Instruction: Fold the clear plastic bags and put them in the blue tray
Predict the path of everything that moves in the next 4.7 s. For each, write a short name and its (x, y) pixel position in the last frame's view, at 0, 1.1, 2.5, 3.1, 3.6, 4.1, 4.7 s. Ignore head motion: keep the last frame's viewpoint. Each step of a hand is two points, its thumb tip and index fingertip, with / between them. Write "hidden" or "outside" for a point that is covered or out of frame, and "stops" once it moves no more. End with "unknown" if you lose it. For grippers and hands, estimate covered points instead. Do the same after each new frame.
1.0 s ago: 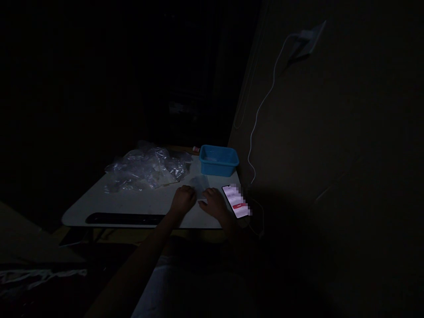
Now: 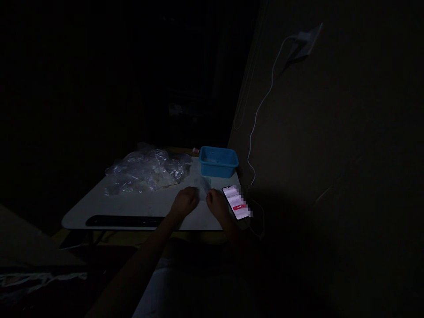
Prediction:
clear plastic bag: (201, 191) (202, 193) (202, 193) (202, 194) (202, 198) (201, 200) (202, 202)
left hand: (196, 198)/(199, 193) (194, 198)/(194, 193) (192, 198)/(196, 194) (198, 206)/(195, 202) (195, 203)/(197, 202) (197, 200)/(194, 205) (194, 202)/(197, 196)
right hand: (209, 195)/(207, 195) (210, 198)/(207, 191) (216, 191)/(214, 192) (219, 192)/(216, 185) (213, 195)/(210, 194) (209, 196)/(206, 191) (215, 191)/(215, 193)

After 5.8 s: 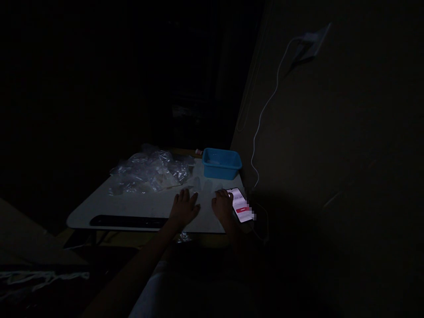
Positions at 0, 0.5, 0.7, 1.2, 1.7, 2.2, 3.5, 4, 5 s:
clear plastic bag: (204, 207) (204, 207) (202, 205) (202, 203) (201, 202) (196, 203) (195, 206) (197, 204) (200, 205)
left hand: (198, 205)/(197, 194) (198, 201)/(196, 194) (196, 192)/(197, 195) (199, 193)/(201, 191) (206, 192)/(203, 184) (186, 198)/(186, 201) (189, 206)/(191, 195) stops
right hand: (215, 198)/(213, 194) (215, 198)/(213, 197) (214, 198)/(213, 196) (213, 198)/(213, 196) (214, 198)/(213, 196) (213, 198)/(212, 195) (203, 202)/(202, 199) (210, 199)/(206, 196) (219, 196)/(223, 189)

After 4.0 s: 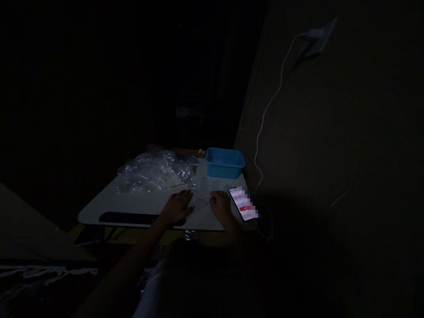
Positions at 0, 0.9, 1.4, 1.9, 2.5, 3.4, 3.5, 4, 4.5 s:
left hand: (193, 207)/(193, 194) (191, 204)/(193, 194) (191, 203)/(191, 193) (191, 205)/(192, 194) (191, 205)/(192, 194) (192, 203)/(195, 193) (193, 204)/(197, 194) (210, 213)/(215, 202) (211, 215)/(213, 206)
right hand: (214, 198)/(210, 195) (223, 194)/(226, 188) (221, 195)/(223, 195) (220, 192)/(220, 184) (217, 200)/(218, 181) (216, 207)/(217, 184) (216, 206)/(217, 184) (217, 207)/(216, 184) (224, 201)/(221, 186)

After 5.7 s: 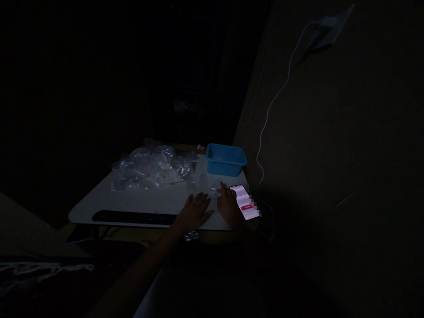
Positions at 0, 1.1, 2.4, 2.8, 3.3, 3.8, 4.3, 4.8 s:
right hand: (220, 198)/(220, 182) (221, 198)/(220, 182) (222, 199)/(220, 188) (223, 199)/(220, 190) stops

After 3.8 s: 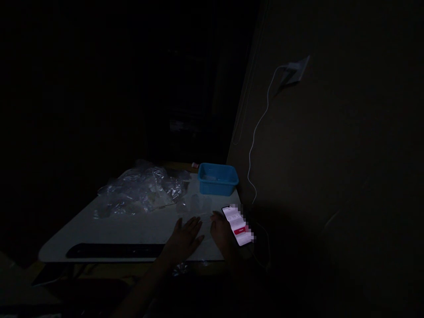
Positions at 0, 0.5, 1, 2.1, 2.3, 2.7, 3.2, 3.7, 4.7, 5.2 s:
right hand: (215, 221)/(211, 214) (216, 222)/(210, 214) (214, 222)/(209, 214) (221, 218)/(218, 209) (222, 219)/(220, 209) (217, 221)/(216, 207) (217, 221)/(215, 206) (215, 223)/(213, 205) (219, 219)/(217, 207) (218, 221)/(215, 209)

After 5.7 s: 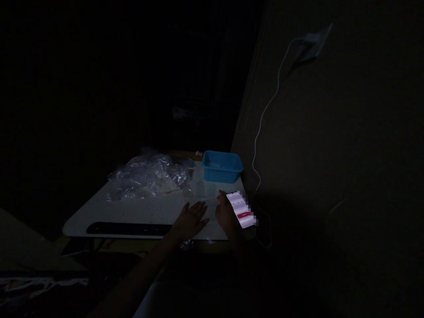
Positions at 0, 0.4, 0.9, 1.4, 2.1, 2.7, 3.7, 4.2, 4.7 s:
right hand: (221, 207)/(218, 190) (221, 207)/(218, 191) (222, 205)/(225, 187) (224, 204)/(226, 190) (221, 204)/(218, 196) (221, 205)/(217, 196) (221, 204)/(217, 197) stops

